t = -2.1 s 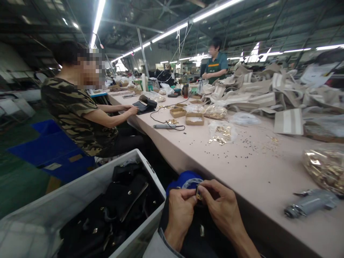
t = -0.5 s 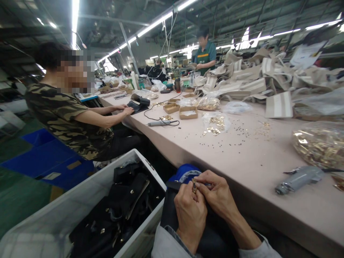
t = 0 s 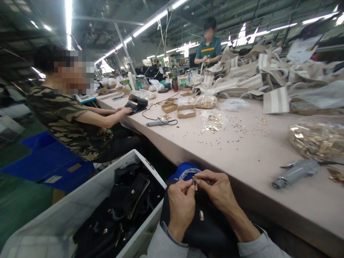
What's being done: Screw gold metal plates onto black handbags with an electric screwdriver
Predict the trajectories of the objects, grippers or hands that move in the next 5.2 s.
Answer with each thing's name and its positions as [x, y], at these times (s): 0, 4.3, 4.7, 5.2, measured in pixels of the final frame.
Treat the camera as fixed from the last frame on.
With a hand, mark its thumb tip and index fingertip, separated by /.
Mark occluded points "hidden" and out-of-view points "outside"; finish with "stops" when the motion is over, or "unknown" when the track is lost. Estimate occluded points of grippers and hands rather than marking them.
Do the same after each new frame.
grey electric screwdriver: [297, 173] [297, 144] [258, 170] [249, 173]
black handbag: [201, 222] [207, 196] [205, 218] [204, 218]
right hand: [197, 180]/[195, 178] [293, 135]/[295, 135] [251, 160]/[252, 160] [239, 165]/[239, 165]

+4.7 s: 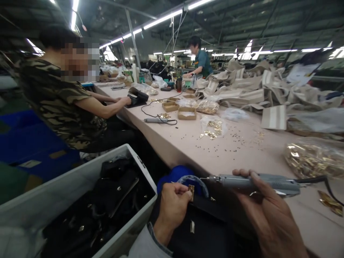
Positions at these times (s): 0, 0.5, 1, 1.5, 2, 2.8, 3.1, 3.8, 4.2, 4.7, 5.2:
grey electric screwdriver: [257, 184] [246, 186] [245, 186] [246, 187] [249, 189] [248, 193] [244, 188] [247, 186] [245, 185] stops
right hand: [252, 174]/[253, 174] [239, 177]/[239, 177] [238, 178]/[238, 177] [239, 180]/[239, 177] [241, 185]/[241, 180] [226, 187]/[233, 181] [208, 187]/[224, 182] [218, 181]/[234, 178] [216, 179]/[231, 178] [218, 177]/[232, 176] [220, 176]/[234, 175]

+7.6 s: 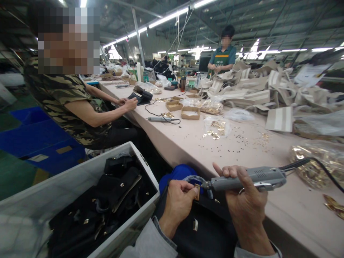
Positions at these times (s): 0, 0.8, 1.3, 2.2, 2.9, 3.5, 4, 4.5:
grey electric screwdriver: [248, 180] [249, 180] [249, 181] [257, 185] stops
right hand: [240, 168]/[241, 177] [240, 167]/[241, 175] [240, 168]/[242, 174] [249, 170]/[249, 177] stops

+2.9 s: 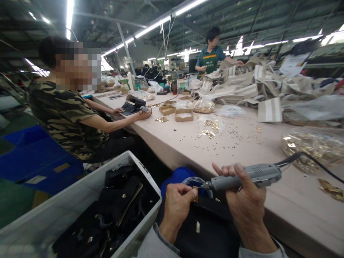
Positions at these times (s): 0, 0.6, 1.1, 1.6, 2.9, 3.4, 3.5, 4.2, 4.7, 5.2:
grey electric screwdriver: [246, 178] [246, 177] [248, 177] [248, 177] [251, 182] [251, 181] [250, 181] [249, 180] [258, 183] [258, 183]
right hand: [238, 166]/[239, 173] [239, 165]/[239, 170] [240, 166]/[240, 171] [240, 166]/[240, 172] [230, 174]/[239, 175] [232, 170]/[240, 173] [233, 170]/[239, 173] [235, 168]/[239, 172] [244, 170]/[246, 175] [241, 173]/[245, 175]

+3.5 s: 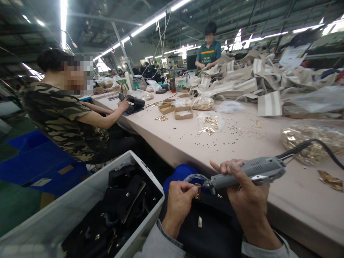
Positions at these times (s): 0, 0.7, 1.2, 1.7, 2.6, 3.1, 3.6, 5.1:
grey electric screwdriver: [248, 174] [248, 174] [256, 176] [256, 176] [248, 175] [249, 175] hidden [249, 180]
right hand: [231, 164]/[238, 167] [233, 162]/[238, 166] [242, 164]/[245, 169] [240, 167]/[243, 169] [234, 166]/[240, 169] [234, 165]/[240, 169] unknown

